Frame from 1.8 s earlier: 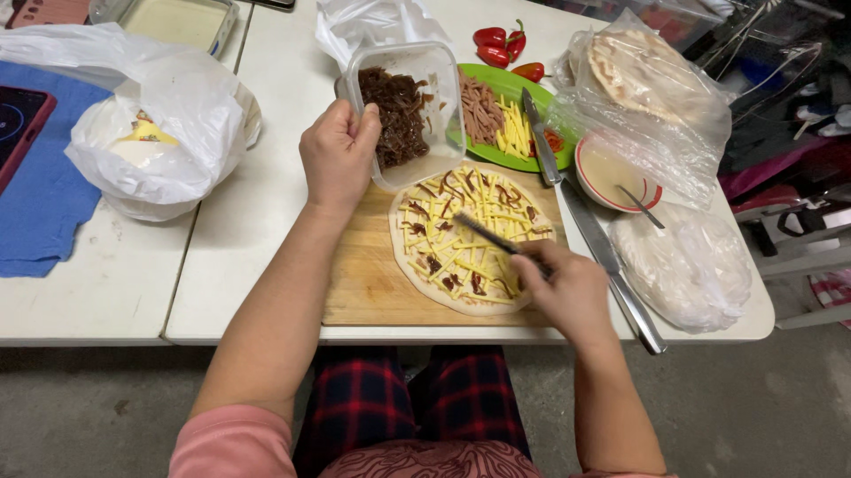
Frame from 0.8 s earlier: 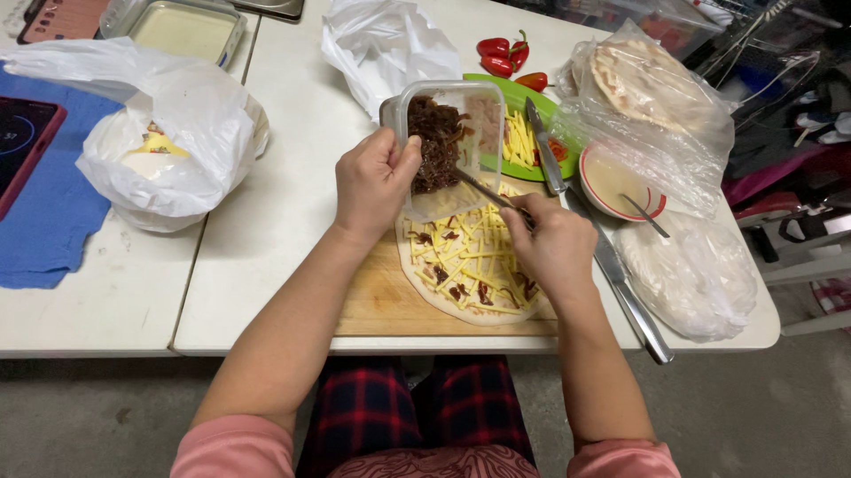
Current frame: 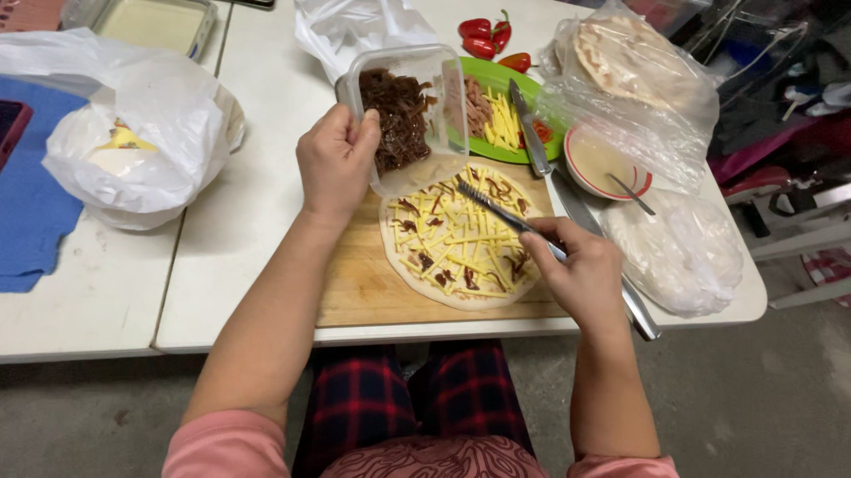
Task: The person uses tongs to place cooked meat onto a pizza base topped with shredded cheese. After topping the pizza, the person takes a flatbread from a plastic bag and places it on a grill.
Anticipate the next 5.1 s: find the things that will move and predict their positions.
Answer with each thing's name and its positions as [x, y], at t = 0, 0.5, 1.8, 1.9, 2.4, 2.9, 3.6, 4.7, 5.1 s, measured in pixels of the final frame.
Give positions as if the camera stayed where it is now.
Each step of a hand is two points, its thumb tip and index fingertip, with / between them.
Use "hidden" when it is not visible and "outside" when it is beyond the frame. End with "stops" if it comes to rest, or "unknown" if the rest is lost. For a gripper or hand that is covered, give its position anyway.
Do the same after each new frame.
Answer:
clear plastic tub of dark cooked meat: [410, 117] [430, 148] [361, 121] [362, 122] [351, 123] [350, 129] [355, 141] hidden [372, 112]
metal tongs: [509, 218] [480, 188] [497, 246] [495, 246] [494, 246] [489, 246] [489, 245] [496, 250] [488, 258]
left hand: [374, 115]/[349, 145] [395, 138]/[368, 162] [319, 130]/[305, 155] [319, 123]/[304, 154] [307, 130]/[309, 156] [307, 141]/[306, 164] [320, 147]/[315, 167] unknown
right hand: [527, 234]/[537, 222] [485, 203]/[501, 196] [514, 267]/[521, 256] [511, 269]/[518, 258] [509, 272]/[517, 262] [504, 272]/[512, 260] [504, 271]/[511, 263] [512, 276]/[519, 262] [503, 271]/[511, 259]

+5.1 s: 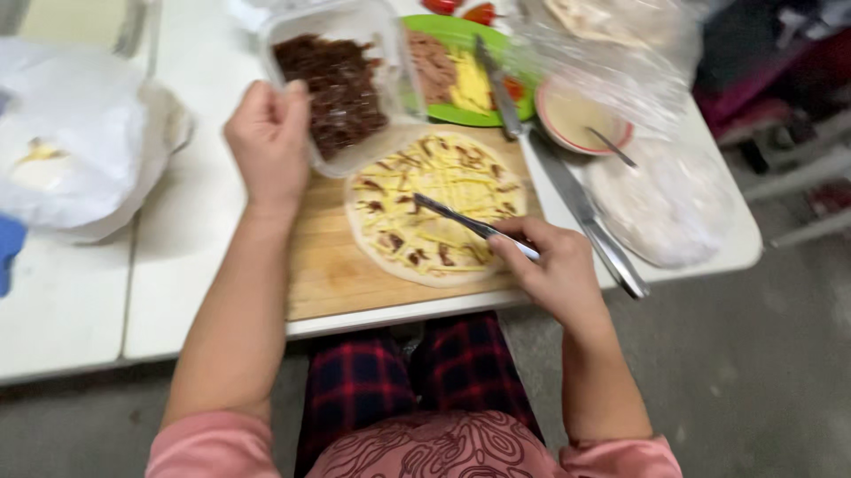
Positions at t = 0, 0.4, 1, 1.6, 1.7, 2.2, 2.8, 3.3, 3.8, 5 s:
clear plastic tub of dark cooked meat: [340, 84] [350, 84] [396, 110] [397, 110] [390, 104] [381, 103] [409, 117] [412, 117] [402, 110] [363, 88]
metal tongs: [476, 227] [471, 226] [471, 166] [493, 167] [508, 188] [506, 226] [470, 153] [471, 150] [499, 153] [506, 175]
left hand: [297, 87]/[277, 128] [308, 87]/[290, 129] [353, 107]/[331, 143] [357, 104]/[332, 141] [351, 100]/[326, 137] [343, 100]/[321, 135] [370, 115]/[341, 148] [372, 114]/[347, 151] [360, 107]/[336, 143] [325, 89]/[305, 127]
right hand: [492, 240]/[500, 226] [489, 240]/[502, 226] [484, 180]/[498, 171] [510, 187]/[521, 175] [525, 205]/[534, 192] [527, 240]/[537, 227] [481, 172]/[499, 164] [480, 168]/[498, 157] [517, 172]/[530, 160] [517, 192]/[529, 185]

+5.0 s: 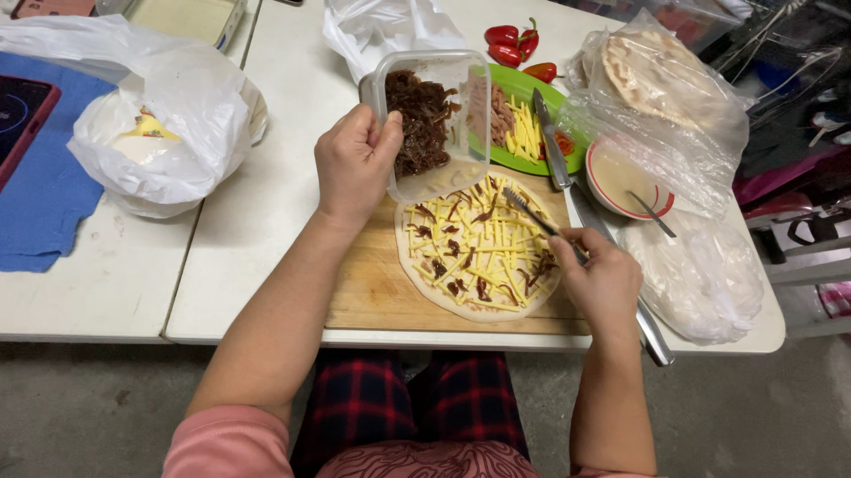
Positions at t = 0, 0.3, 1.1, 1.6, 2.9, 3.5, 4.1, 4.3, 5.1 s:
clear plastic tub of dark cooked meat: [431, 122] [438, 127] [464, 145] [447, 137] [447, 134] [448, 132] [455, 142] [451, 145] [432, 147]
metal tongs: [544, 223] [549, 217] [528, 184] [545, 236] [548, 225] [558, 231] [537, 222] [527, 197] [515, 202]
left hand: [397, 117]/[371, 148] [405, 119]/[378, 151] [430, 137]/[400, 163] [414, 129]/[386, 155] [413, 124]/[384, 155] [412, 124]/[383, 154] [415, 129]/[389, 158] [408, 133]/[384, 161] [385, 138]/[365, 171]
right hand: [553, 241]/[565, 236] [557, 233]/[569, 225] [541, 202]/[551, 195] [558, 249]/[571, 245] [554, 236]/[572, 227] [564, 236]/[583, 221] [531, 223]/[550, 202] [517, 226]/[539, 201] [523, 236]/[545, 213]

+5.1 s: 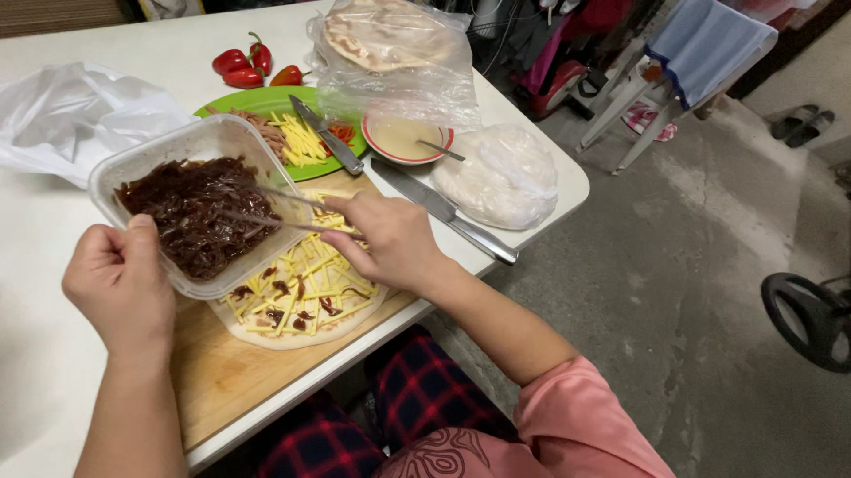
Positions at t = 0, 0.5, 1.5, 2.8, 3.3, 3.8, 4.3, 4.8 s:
clear plastic tub of dark cooked meat: [203, 203] [205, 206] [228, 195] [185, 190] [194, 187] [222, 191] [203, 188] [192, 188]
metal tongs: [295, 212] [311, 208] [322, 197] [368, 208] [362, 190] [286, 198] [371, 185] [374, 200]
left hand: [143, 224]/[144, 268] [156, 216]/[150, 262] [180, 206]/[166, 251] [138, 202]/[131, 246] [149, 200]/[141, 245] [176, 200]/[165, 246] [158, 196]/[150, 239] [145, 199]/[136, 242]
right hand: [325, 236]/[330, 206] [329, 218]/[335, 205] [341, 206]/[347, 191] [385, 215]/[393, 201] [377, 203]/[380, 186] [308, 209]/[317, 195] [388, 200]/[390, 185] [388, 210]/[395, 198]

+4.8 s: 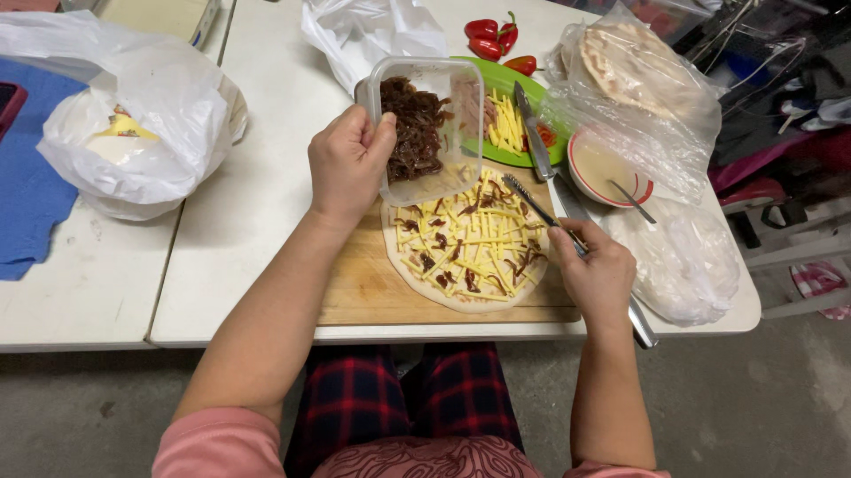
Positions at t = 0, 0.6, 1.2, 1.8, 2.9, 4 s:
clear plastic tub of dark cooked meat: [425, 127] [427, 126] [427, 128] [447, 141] [426, 133] [431, 135]
metal tongs: [545, 215] [538, 215] [555, 203] [488, 166] [552, 250] [565, 227]
left hand: [389, 117]/[362, 147] [391, 115]/[364, 148] [391, 117]/[365, 149] [410, 128]/[382, 158] [389, 124]/[361, 152] [395, 125]/[371, 153]
right hand: [554, 231]/[564, 224] [547, 231]/[558, 223] [561, 219]/[574, 211] [498, 186]/[511, 176] [564, 267]/[576, 260] [575, 246]/[587, 233]

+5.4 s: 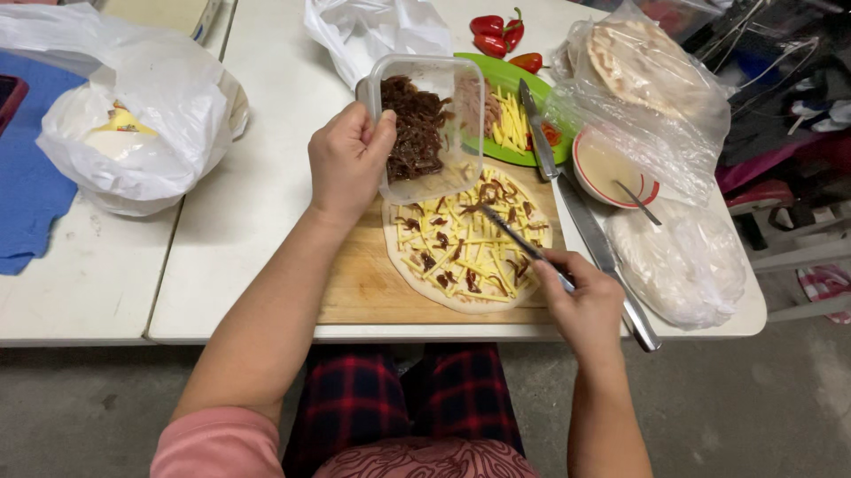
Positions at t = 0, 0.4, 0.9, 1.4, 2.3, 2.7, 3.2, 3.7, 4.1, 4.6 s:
clear plastic tub of dark cooked meat: [425, 126] [424, 126] [441, 134] [454, 137] [439, 129] [424, 121] [423, 123] [440, 138] [440, 138] [429, 133]
metal tongs: [525, 246] [515, 238] [513, 197] [500, 173] [531, 191] [506, 249] [529, 244] [492, 176] [506, 178] [536, 245]
left hand: [390, 115]/[363, 146] [388, 116]/[361, 145] [407, 123]/[378, 152] [416, 125]/[386, 155] [403, 118]/[374, 147] [387, 110]/[360, 140] [386, 112]/[359, 142] [403, 124]/[373, 151] [402, 124]/[375, 152] [390, 118]/[362, 147]
right hand: [540, 262]/[550, 251] [526, 255]/[540, 244] [529, 217]/[544, 205] [513, 191]/[527, 182] [543, 211]/[553, 201] [520, 265]/[530, 254] [547, 260]/[558, 247] [498, 194]/[515, 187] [515, 194]/[531, 187] [552, 260]/[562, 249]

